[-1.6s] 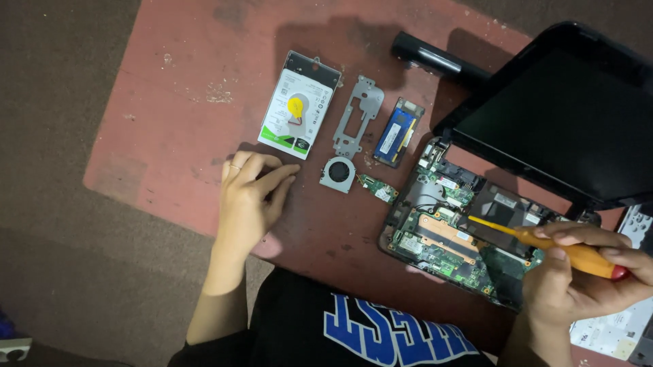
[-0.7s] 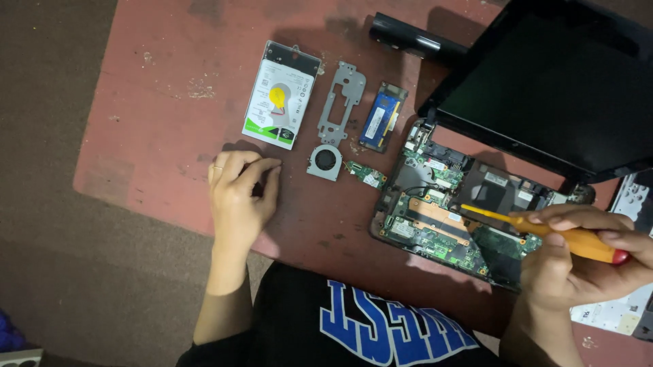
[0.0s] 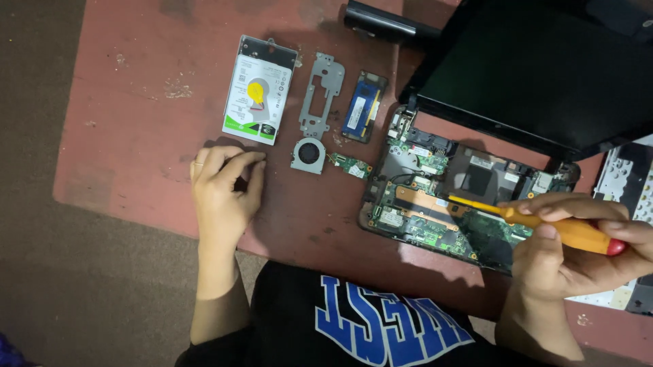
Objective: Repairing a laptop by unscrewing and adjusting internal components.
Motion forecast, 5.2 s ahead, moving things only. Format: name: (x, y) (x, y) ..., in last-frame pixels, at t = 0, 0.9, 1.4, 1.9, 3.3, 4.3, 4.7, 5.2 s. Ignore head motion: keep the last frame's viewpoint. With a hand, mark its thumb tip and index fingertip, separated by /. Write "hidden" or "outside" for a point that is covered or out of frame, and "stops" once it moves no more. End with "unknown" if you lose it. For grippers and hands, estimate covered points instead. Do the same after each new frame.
yellow screwdriver with red cap: (544, 224) (489, 244) (483, 239) (474, 238) (469, 226) (475, 236) (480, 226) (483, 226)
left hand: (259, 161)/(262, 156) (421, 212)/(417, 211) (423, 206)/(417, 208) (420, 209)/(415, 209) (469, 247)/(461, 217) (467, 248)/(468, 223) (462, 242)/(472, 224) (460, 239)/(470, 225)
right hand: (548, 216)/(609, 231) (475, 237)/(495, 255) (476, 235)/(497, 251) (456, 240)/(476, 250) (477, 245)/(474, 237) (459, 247)/(481, 229) (479, 246)/(491, 220) (482, 248)/(494, 220)

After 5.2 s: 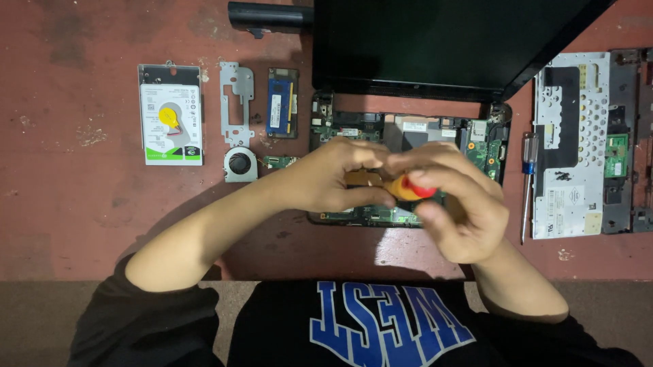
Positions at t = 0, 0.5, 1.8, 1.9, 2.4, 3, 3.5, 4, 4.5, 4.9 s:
yellow screwdriver with red cap: (404, 188) (403, 188) (424, 184) (427, 185) (433, 186) (447, 169) (437, 145) (431, 146) (442, 185) (431, 211)
left hand: (393, 208)/(400, 190) (394, 210)/(400, 184) (364, 204)/(369, 186) (364, 204)/(369, 187) (371, 203)/(374, 185) (347, 168)/(341, 168) (179, 192)/(175, 195) (187, 179)/(189, 180) (193, 183)/(192, 180) (182, 182)/(184, 183)
right hand: (412, 210)/(410, 178) (414, 208)/(411, 179) (437, 188)/(446, 175) (448, 187)/(455, 179) (456, 189)/(479, 183) (472, 167)/(501, 157) (472, 127)/(479, 99) (462, 130)/(466, 104) (466, 188)/(492, 174) (436, 232)/(453, 213)

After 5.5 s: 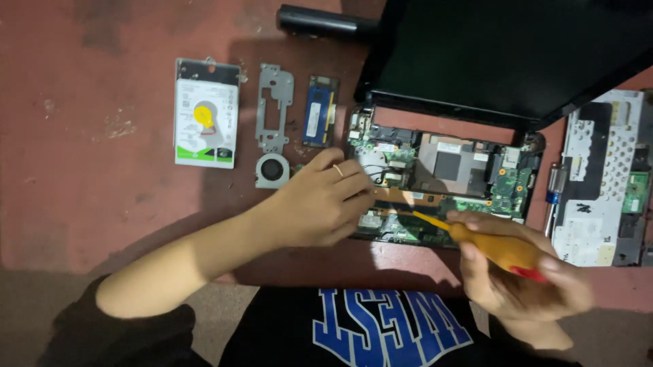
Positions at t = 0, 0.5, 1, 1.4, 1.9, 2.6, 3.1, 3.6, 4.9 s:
yellow screwdriver with red cap: (485, 244) (433, 216) (422, 216) (405, 208) (404, 208) (408, 213) (416, 227) (413, 235) (421, 220)
left hand: (363, 206)/(368, 201) (361, 210)/(365, 202) (358, 206)/(361, 202) (354, 207)/(359, 202) (353, 210)/(360, 203) (396, 224)/(406, 213) (406, 241)/(420, 182) (399, 231)/(410, 221) (393, 219)/(401, 210)
right hand: (459, 246)/(528, 260) (416, 228)/(467, 222) (407, 225)/(454, 219) (393, 215)/(424, 207) (405, 228)/(418, 243) (410, 242)/(403, 208) (430, 245)/(409, 215) (418, 246)/(409, 236) (420, 229)/(424, 205)

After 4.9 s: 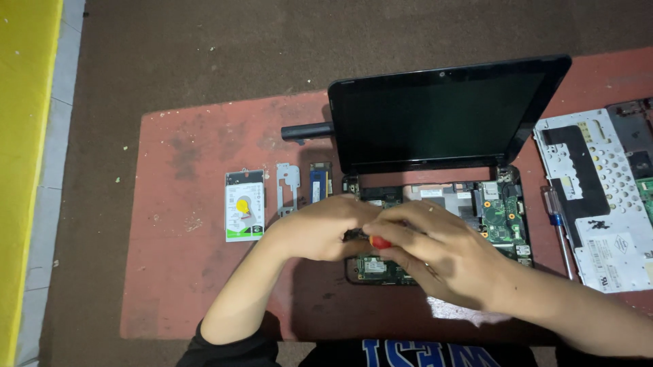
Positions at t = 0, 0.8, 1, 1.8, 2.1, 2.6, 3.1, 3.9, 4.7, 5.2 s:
yellow screwdriver with red cap: (377, 241) (373, 235) (376, 240) (379, 230) (375, 235) (382, 231) (389, 232) (397, 230) (419, 253) (492, 269)
left hand: (377, 252)/(382, 243) (376, 248)/(384, 248) (382, 256)/(384, 243) (386, 253)/(386, 233) (379, 255)/(389, 233) (390, 249)/(389, 228) (365, 241)/(370, 244) (371, 243)/(368, 245) (376, 216)/(370, 217) (284, 250)/(288, 246)
right hand: (385, 250)/(368, 226) (383, 248)/(368, 222) (381, 252)/(369, 226) (385, 242)/(375, 215) (380, 256)/(367, 225) (378, 245)/(373, 219) (400, 242)/(393, 234) (399, 233)/(402, 232) (403, 270)/(389, 218) (469, 246)/(470, 219)

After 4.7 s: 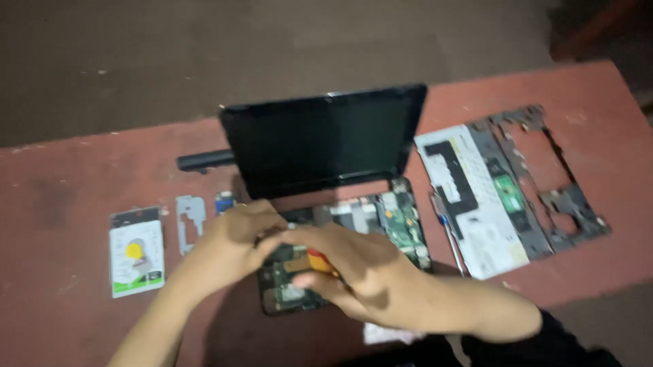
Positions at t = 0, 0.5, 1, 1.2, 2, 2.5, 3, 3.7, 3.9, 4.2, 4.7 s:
yellow screwdriver with red cap: (320, 262) (398, 265) (483, 226) (471, 225) (457, 232) (330, 276) (331, 279) (315, 326) (320, 298) (307, 263) (309, 297)
left hand: (286, 231)/(281, 233) (189, 284)/(196, 278) (139, 332)/(135, 326) (150, 316)/(147, 313) (151, 312)/(151, 295) (313, 305)/(304, 254) (312, 305)/(303, 254) (312, 307)/(299, 259) (312, 307)/(301, 256) (311, 306)/(299, 257) (304, 308)/(300, 264)
right hand: (304, 283)/(289, 232) (377, 247)/(375, 221) (486, 190)/(486, 178) (461, 195)/(464, 185) (464, 213)/(458, 212) (330, 286)/(340, 269) (328, 284)/(338, 273) (311, 336)/(307, 361) (316, 305)/(313, 295) (308, 272)/(301, 252) (304, 318)/(304, 325)

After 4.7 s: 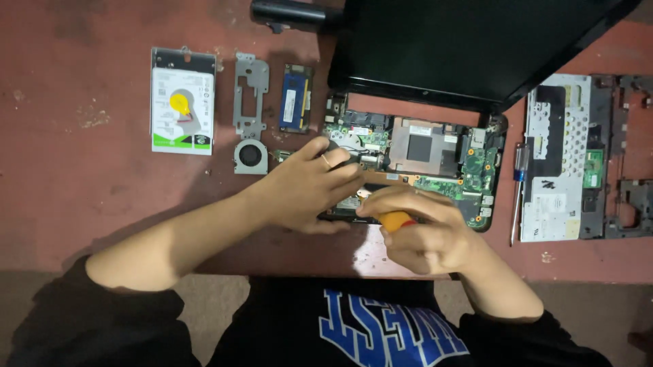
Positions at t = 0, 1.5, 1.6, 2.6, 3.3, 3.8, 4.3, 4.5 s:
yellow screwdriver with red cap: (393, 219) (387, 204) (386, 204) (396, 193) (378, 213) (403, 210) (405, 187) (399, 200)
left hand: (349, 224)/(360, 180) (368, 205)/(389, 180) (372, 210)/(400, 188) (384, 211)/(386, 189) (382, 212)/(363, 202) (365, 241)/(387, 204) (376, 201)/(377, 197) (393, 221)/(390, 198)
right hand: (380, 238)/(382, 245) (391, 237)/(402, 220) (391, 232)/(400, 220) (408, 208)/(408, 194) (394, 244)/(381, 226) (429, 230)/(404, 195) (409, 228)/(390, 192) (404, 221)/(390, 182)

